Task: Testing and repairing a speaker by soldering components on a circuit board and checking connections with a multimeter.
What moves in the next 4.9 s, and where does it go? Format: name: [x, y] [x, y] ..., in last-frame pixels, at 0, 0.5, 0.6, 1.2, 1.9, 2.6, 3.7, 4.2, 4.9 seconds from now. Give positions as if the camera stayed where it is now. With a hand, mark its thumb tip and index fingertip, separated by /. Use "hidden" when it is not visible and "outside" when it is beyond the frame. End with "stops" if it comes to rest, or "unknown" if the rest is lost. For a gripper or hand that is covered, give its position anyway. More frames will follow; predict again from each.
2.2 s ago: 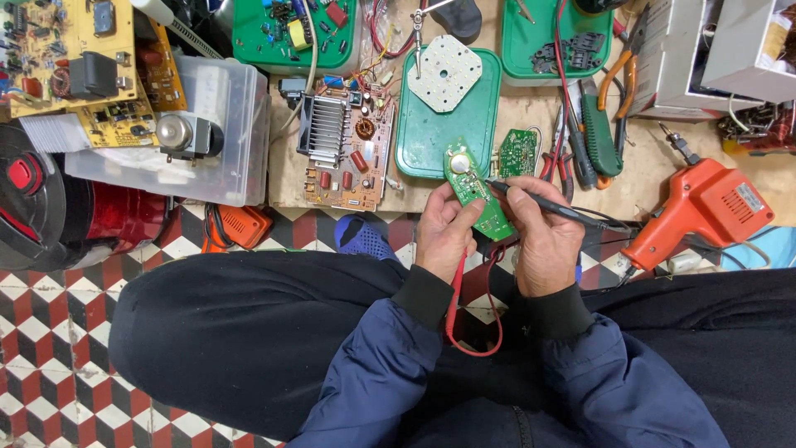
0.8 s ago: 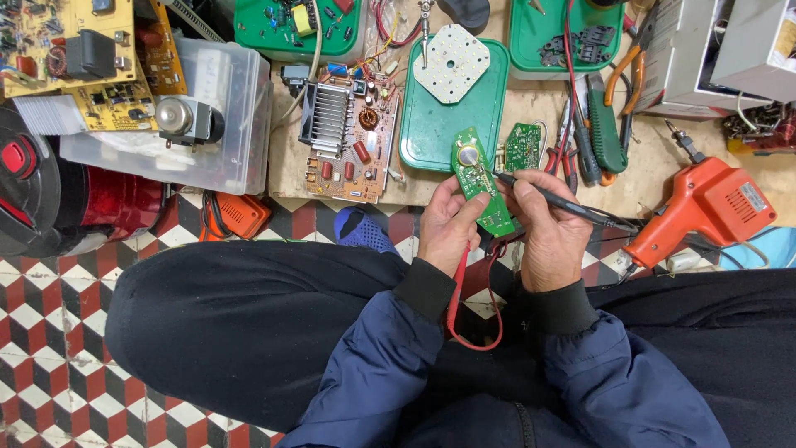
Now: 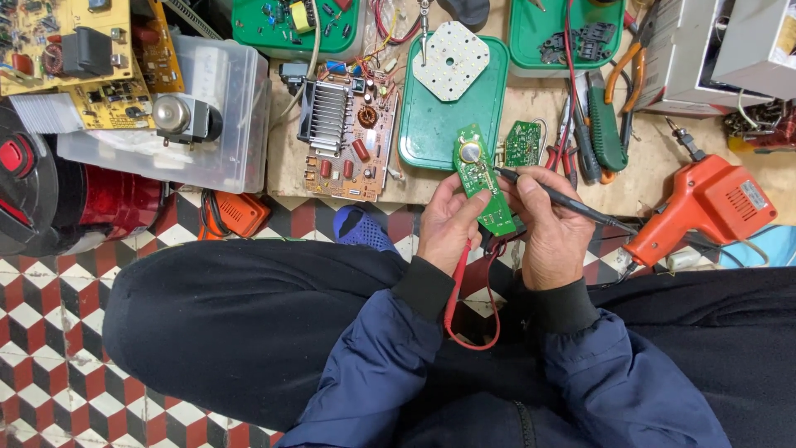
narrow green circuit board with round disc: [481, 179] [480, 179] [480, 179] [481, 178] [473, 180] [476, 181] [468, 181] [461, 169] [459, 166]
black multimeter probe: [551, 193] [554, 193] [554, 193] [553, 193] [551, 117] stops
red multimeter probe: [460, 269] [460, 268] [460, 268] [459, 268] [459, 263] [462, 268] [456, 290] hidden hidden
black headlamp with gold rim: outside outside outside outside outside outside [630, 96] [559, 167] [533, 188]
wide dark green circuit board: [522, 146] [522, 146] [522, 146] [522, 146] [534, 187] [537, 188] [513, 183] [508, 173] [508, 173]
left hand: [483, 193]/[470, 173] [483, 194]/[469, 171] [483, 194]/[469, 171] [483, 194]/[471, 171] [478, 193]/[464, 175] [477, 191]/[462, 171] [459, 182]/[444, 165] [422, 202]/[422, 196] [469, 194]/[436, 179]
right hand: [522, 180]/[524, 171] [522, 180]/[522, 172] [523, 180]/[523, 172] [521, 182]/[523, 173] [557, 130]/[544, 134] [656, 139]/[651, 128] [611, 101]/[650, 89] [530, 191]/[590, 156] [502, 205]/[564, 165]

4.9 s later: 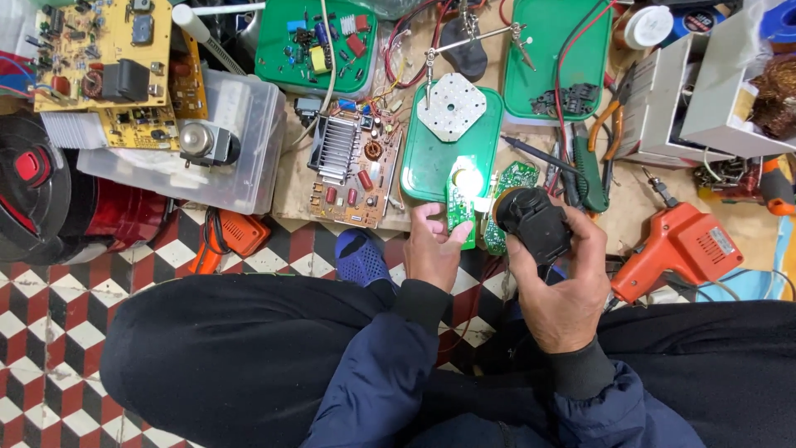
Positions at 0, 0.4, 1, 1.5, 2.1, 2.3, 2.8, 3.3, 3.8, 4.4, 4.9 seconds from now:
narrow green circuit board with round disc: [463, 199] [464, 200] [469, 189] [475, 181] [461, 198] stops
black headlamp with gold rim: [532, 224] [517, 236] [529, 231] [557, 224] [585, 220] [590, 243] [606, 236] [623, 225] [638, 206] [583, 209] [561, 212]
helping-hands magnifier stand: [465, 37] [465, 37] [465, 37] [465, 37] [465, 37] [465, 37] outside outside outside [422, 200] [445, 225]
left hand: [470, 226]/[439, 210] [470, 225]/[443, 211] [456, 206]/[440, 195] [455, 196]/[444, 185] [455, 191]/[440, 170] [463, 131]/[446, 113] outside/[465, 6] outside outside [414, 232]/[409, 210] [439, 247]/[440, 226]
right hand: [506, 238]/[563, 206] [496, 250]/[546, 214] [504, 244]/[558, 210] [521, 236]/[580, 206] [546, 249]/[588, 222] [597, 265]/[600, 234] [602, 254]/[593, 220] [610, 243]/[606, 214] [623, 227]/[614, 207] [576, 228]/[584, 201] [539, 223]/[583, 203]

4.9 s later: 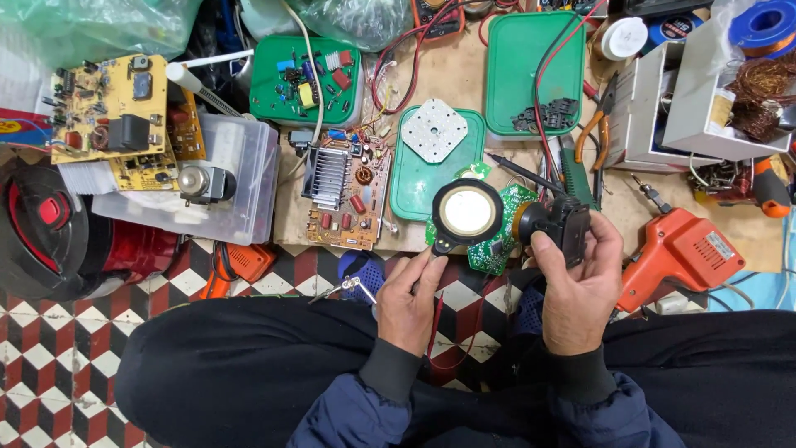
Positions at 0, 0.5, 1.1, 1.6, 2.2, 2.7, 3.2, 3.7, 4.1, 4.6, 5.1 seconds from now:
black headlamp with gold rim: [553, 228] [546, 228] [547, 229] [547, 228] [546, 230] [551, 229] [546, 229] [544, 226] [541, 218] [534, 213] [531, 211]
helping-hands magnifier stand: [439, 246] [430, 253] [435, 253] [436, 251] [434, 253] [435, 251] [436, 248] [436, 241] [437, 232] [437, 227] [438, 225]
left hand: [441, 263]/[441, 242] [441, 263]/[438, 240] [443, 262]/[440, 242] [443, 263]/[441, 243] [443, 263]/[440, 242] [444, 262]/[442, 243] [444, 260]/[443, 243] [445, 256]/[441, 240] [445, 250]/[443, 239] stops
right hand: [539, 234]/[584, 210] [535, 234]/[579, 214] [538, 233]/[577, 214] [537, 235]/[574, 219] [536, 234]/[573, 218] [540, 234]/[584, 216] [538, 235]/[577, 218] [535, 230]/[571, 214] [533, 222]/[566, 209] [528, 217]/[559, 205] [524, 216]/[552, 204]

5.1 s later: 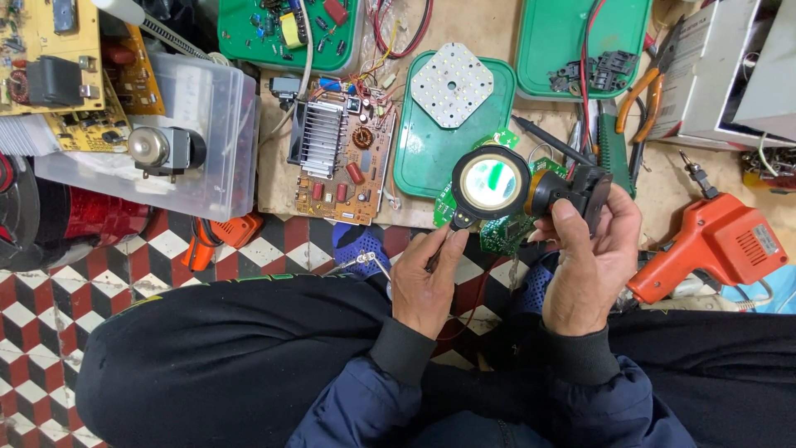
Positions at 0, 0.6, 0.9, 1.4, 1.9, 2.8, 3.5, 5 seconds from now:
black headlamp with gold rim: [568, 198] [564, 199] [562, 198] [562, 198] [565, 198] [572, 196] [619, 223] [615, 208]
helping-hands magnifier stand: [458, 224] [458, 223] [458, 223] [459, 222] [460, 223] [458, 219] outside outside
left hand: [462, 236]/[460, 226] [463, 236]/[462, 226] [460, 235]/[460, 227] [462, 235]/[459, 225] [462, 235]/[460, 222] [461, 233]/[459, 216] [418, 17]/[419, 46] outside
right hand: [560, 205]/[596, 189] [556, 204]/[590, 187] [554, 205]/[587, 190] [552, 204]/[584, 188] [556, 204]/[589, 189] [566, 203]/[602, 189] [619, 237]/[666, 198] [619, 222]/[650, 189]

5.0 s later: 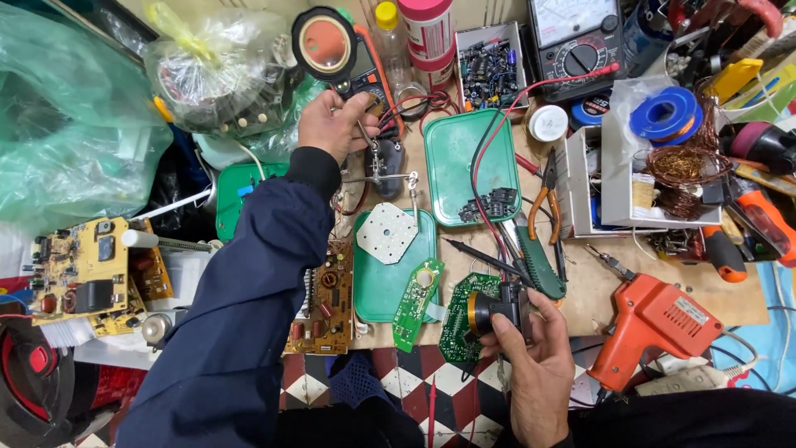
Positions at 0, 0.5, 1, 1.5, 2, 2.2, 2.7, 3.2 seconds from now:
narrow green circuit board with round disc: [417, 305] [417, 305] [417, 305] [419, 287] [427, 281] [423, 292] [413, 288] [413, 282]
black headlamp with gold rim: [500, 312] [501, 310] [468, 340] [484, 360] [477, 359] [465, 356] [462, 337] [452, 337]
helping-hands magnifier stand: [361, 109] [362, 120] [357, 162] [357, 162] [357, 162] [357, 162] [357, 162] hidden
wide dark green circuit board: [465, 320] [465, 320] [465, 320] [465, 320] [467, 300] [467, 306] [456, 298] [455, 295]
left hand: [361, 96]/[343, 111] [376, 115]/[363, 126] [403, 335]/[370, 308] [412, 317]/[379, 292] [410, 309]/[401, 296] [402, 315]/[399, 302] [396, 334]/[398, 317] [397, 335]/[398, 315]
right hand: [500, 326]/[527, 291] [505, 324]/[527, 289] [502, 340]/[482, 322] [519, 357]/[504, 357] [501, 354]/[495, 360] [489, 350]/[485, 356] [482, 335]/[483, 330] [469, 334]/[471, 337]

